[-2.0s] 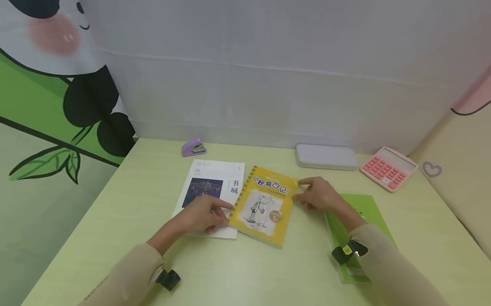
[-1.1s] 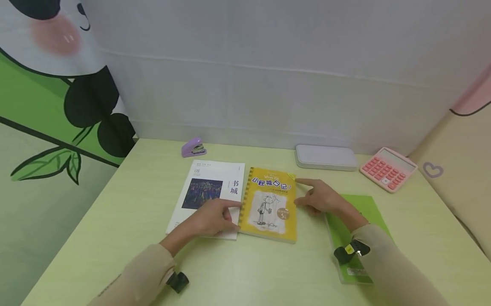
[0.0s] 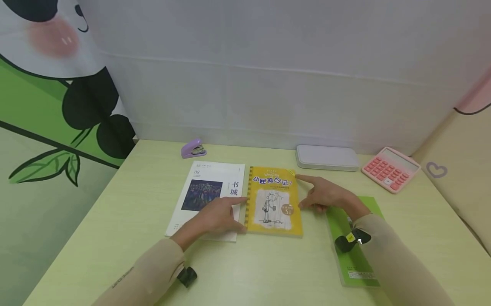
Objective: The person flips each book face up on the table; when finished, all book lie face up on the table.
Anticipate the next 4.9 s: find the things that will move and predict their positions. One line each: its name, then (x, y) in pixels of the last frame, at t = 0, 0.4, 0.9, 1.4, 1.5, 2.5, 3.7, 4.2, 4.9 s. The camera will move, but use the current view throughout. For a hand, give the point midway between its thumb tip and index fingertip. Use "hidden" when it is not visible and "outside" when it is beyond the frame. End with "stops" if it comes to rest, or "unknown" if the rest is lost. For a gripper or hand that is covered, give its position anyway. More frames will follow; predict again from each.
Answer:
green illustrated book: (348, 231) (348, 231) (348, 231) (348, 231) (348, 231) (348, 231) (373, 240) (362, 248) (357, 250)
left hand: (241, 213) (241, 213) (241, 212) (241, 212) (241, 212) (261, 217) (289, 240) (301, 249) (304, 247)
right hand: (289, 190) (290, 189) (290, 188) (290, 188) (291, 188) (348, 194) (363, 206) (370, 218) (380, 228)

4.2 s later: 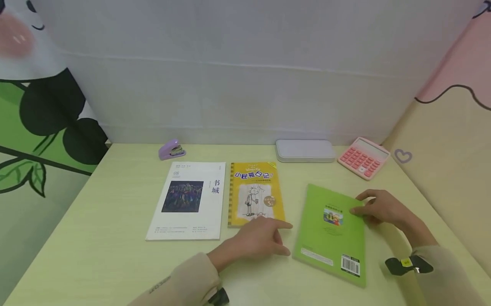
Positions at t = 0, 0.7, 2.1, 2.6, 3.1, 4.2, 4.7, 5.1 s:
green illustrated book: (332, 231) (326, 233) (331, 233) (333, 232) (331, 222) (326, 210) (313, 202) (305, 198)
left hand: (284, 240) (286, 238) (284, 241) (284, 242) (286, 245) (280, 238) (270, 229) (265, 214)
right hand: (346, 206) (354, 214) (365, 208) (365, 209) (365, 201) (366, 189) (358, 180) (352, 177)

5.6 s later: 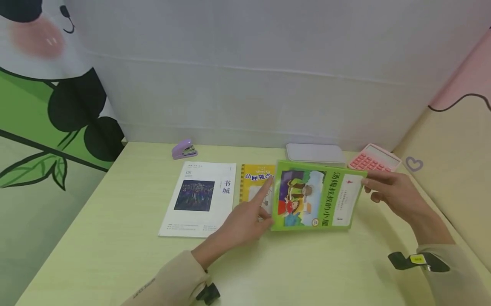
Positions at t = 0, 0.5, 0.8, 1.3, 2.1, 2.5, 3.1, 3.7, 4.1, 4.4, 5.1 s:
green illustrated book: (316, 197) (307, 196) (302, 197) (292, 200) (289, 207) (289, 207) (289, 207) (288, 208) (287, 208) (289, 209) (296, 209)
left hand: (266, 198) (260, 199) (256, 199) (248, 203) (244, 209) (245, 210) (238, 192) (240, 182) (242, 184) (244, 188) (252, 200)
right hand: (354, 180) (342, 174) (335, 173) (322, 179) (314, 186) (313, 187) (319, 200) (323, 216) (322, 218) (325, 215) (336, 208)

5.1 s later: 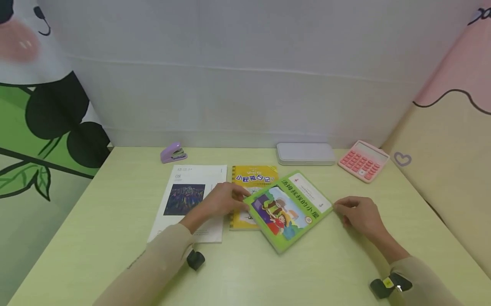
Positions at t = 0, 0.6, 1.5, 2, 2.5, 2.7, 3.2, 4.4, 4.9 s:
green illustrated book: (288, 209) (293, 210) (307, 210) (314, 209) (316, 205) (317, 205) (317, 203) stops
left hand: (244, 201) (248, 205) (268, 215) (276, 216) (282, 216) (283, 216) (286, 217) stops
right hand: (327, 206) (324, 203) (330, 198) (332, 196) stops

